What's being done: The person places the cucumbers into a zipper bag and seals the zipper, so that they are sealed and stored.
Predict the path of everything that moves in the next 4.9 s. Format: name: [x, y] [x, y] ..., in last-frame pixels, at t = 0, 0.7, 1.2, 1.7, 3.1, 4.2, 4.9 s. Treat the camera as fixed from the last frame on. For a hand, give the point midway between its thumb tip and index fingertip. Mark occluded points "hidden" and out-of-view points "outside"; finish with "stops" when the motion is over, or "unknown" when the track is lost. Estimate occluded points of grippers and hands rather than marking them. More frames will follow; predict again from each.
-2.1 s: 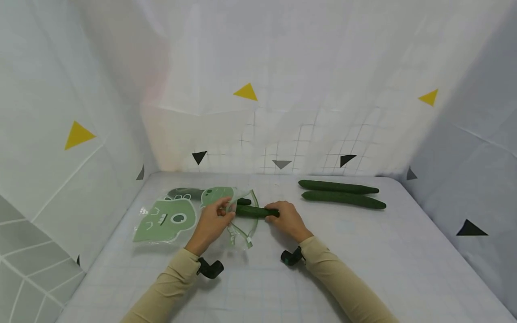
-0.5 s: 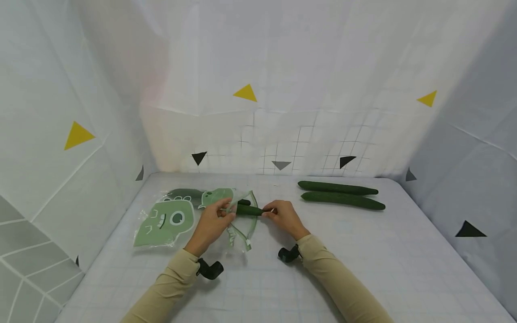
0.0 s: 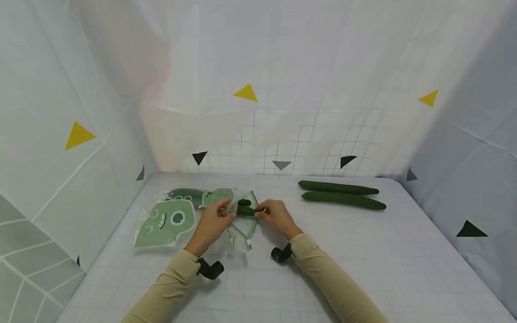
long green cucumber: [225, 209] [216, 208] [210, 207] stops
right hand: [260, 213] [251, 211] [246, 209] [257, 210] [333, 200] [372, 202] [371, 204]

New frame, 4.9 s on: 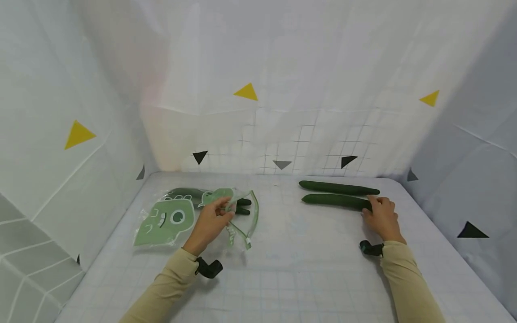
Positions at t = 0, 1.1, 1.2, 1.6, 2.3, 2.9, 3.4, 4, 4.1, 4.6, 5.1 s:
long green cucumber: [344, 200] [338, 206] [337, 205] [331, 202] [321, 199] [312, 200] [303, 202] [293, 205] [290, 206] [276, 209] [264, 209]
right hand: [372, 204] [364, 212] [363, 212] [358, 208] [348, 205] [339, 205] [330, 207] [319, 210] [317, 211] [304, 214] [291, 215]

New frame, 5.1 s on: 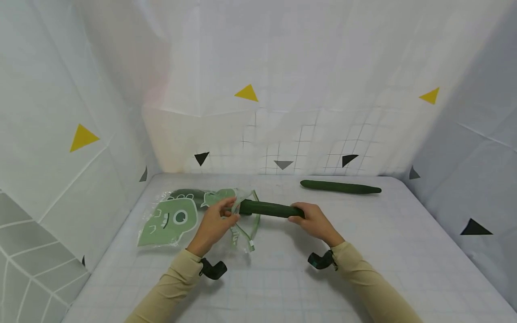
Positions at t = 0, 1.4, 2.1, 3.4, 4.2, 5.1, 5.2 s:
long green cucumber: [266, 208] [239, 214] [231, 214] [240, 222] [224, 218] [215, 216] [214, 216]
right hand: [293, 214] [269, 220] [260, 218] [278, 224] [261, 220] [255, 219] [254, 219]

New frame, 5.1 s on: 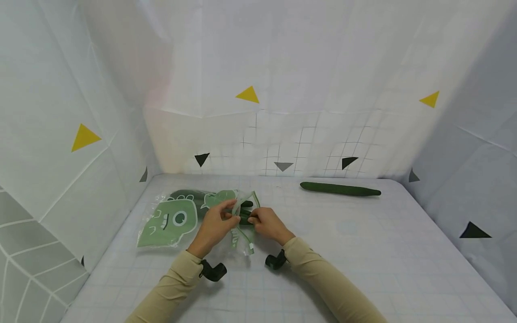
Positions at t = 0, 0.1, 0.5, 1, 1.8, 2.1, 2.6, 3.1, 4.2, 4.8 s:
left hand: [244, 209] [243, 209] [240, 208] [235, 216] [238, 218] stops
right hand: [255, 221] [253, 221] [252, 219] [251, 219] [254, 220] [251, 221] [249, 217] [264, 209] [352, 188] [367, 195]

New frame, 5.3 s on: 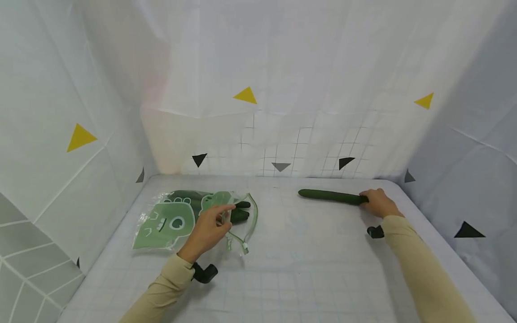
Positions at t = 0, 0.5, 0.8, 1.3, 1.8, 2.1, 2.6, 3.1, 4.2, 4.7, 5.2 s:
long green cucumber: [338, 196] [334, 199] [325, 199] [311, 200] [298, 207] [289, 212] [271, 217] [257, 219] [229, 224] [225, 229] [235, 229]
right hand: [366, 202] [364, 208] [355, 206] [341, 207] [330, 213] [321, 218] [302, 222] [288, 224] [261, 228] [257, 231] [276, 234]

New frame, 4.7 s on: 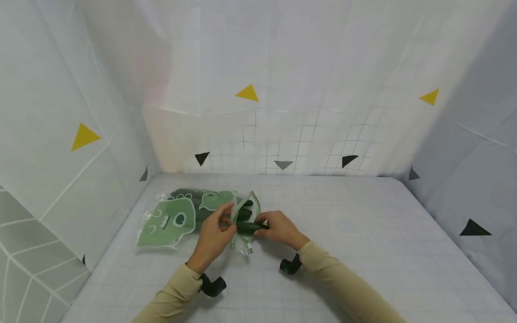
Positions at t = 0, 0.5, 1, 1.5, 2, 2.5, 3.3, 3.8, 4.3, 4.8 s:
long green cucumber: [228, 226] [237, 227] [231, 225] [221, 224] [212, 224] [208, 225] stops
left hand: [239, 214] [240, 214] [241, 214] [242, 213] [242, 213] [244, 215] [250, 218] [257, 231] [257, 252] [246, 280]
right hand: [260, 229] [278, 232] [271, 228] [261, 226] [253, 226] [250, 228] [256, 194] [263, 193] [268, 202] [259, 248]

